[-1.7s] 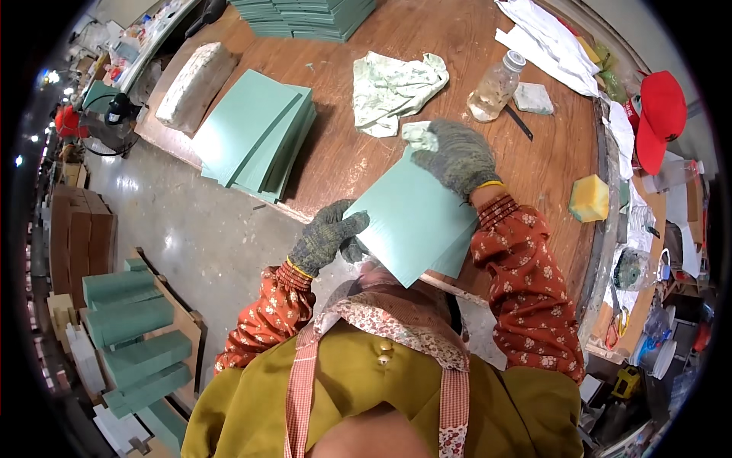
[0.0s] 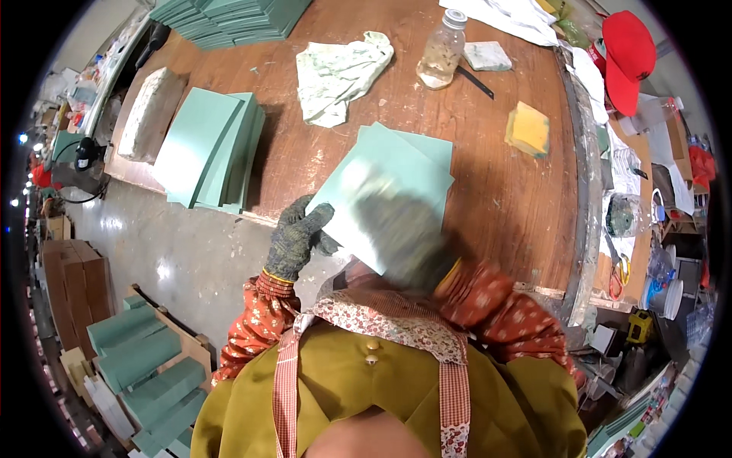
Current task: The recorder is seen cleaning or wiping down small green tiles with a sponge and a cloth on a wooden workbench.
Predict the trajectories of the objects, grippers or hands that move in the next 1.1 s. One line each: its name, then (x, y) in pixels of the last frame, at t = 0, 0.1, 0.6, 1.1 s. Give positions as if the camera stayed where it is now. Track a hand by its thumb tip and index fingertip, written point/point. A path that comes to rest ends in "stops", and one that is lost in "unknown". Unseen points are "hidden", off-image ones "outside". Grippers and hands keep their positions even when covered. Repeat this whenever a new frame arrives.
small white wiping cloth: (365, 183) (344, 228) (421, 178) (494, 154)
left hand: (328, 208)/(332, 203) (326, 210)/(328, 203) (328, 211)/(330, 208) (350, 216)/(339, 221)
right hand: (388, 218)/(382, 196) (373, 252)/(363, 230) (423, 208)/(426, 191) (498, 177)/(501, 165)

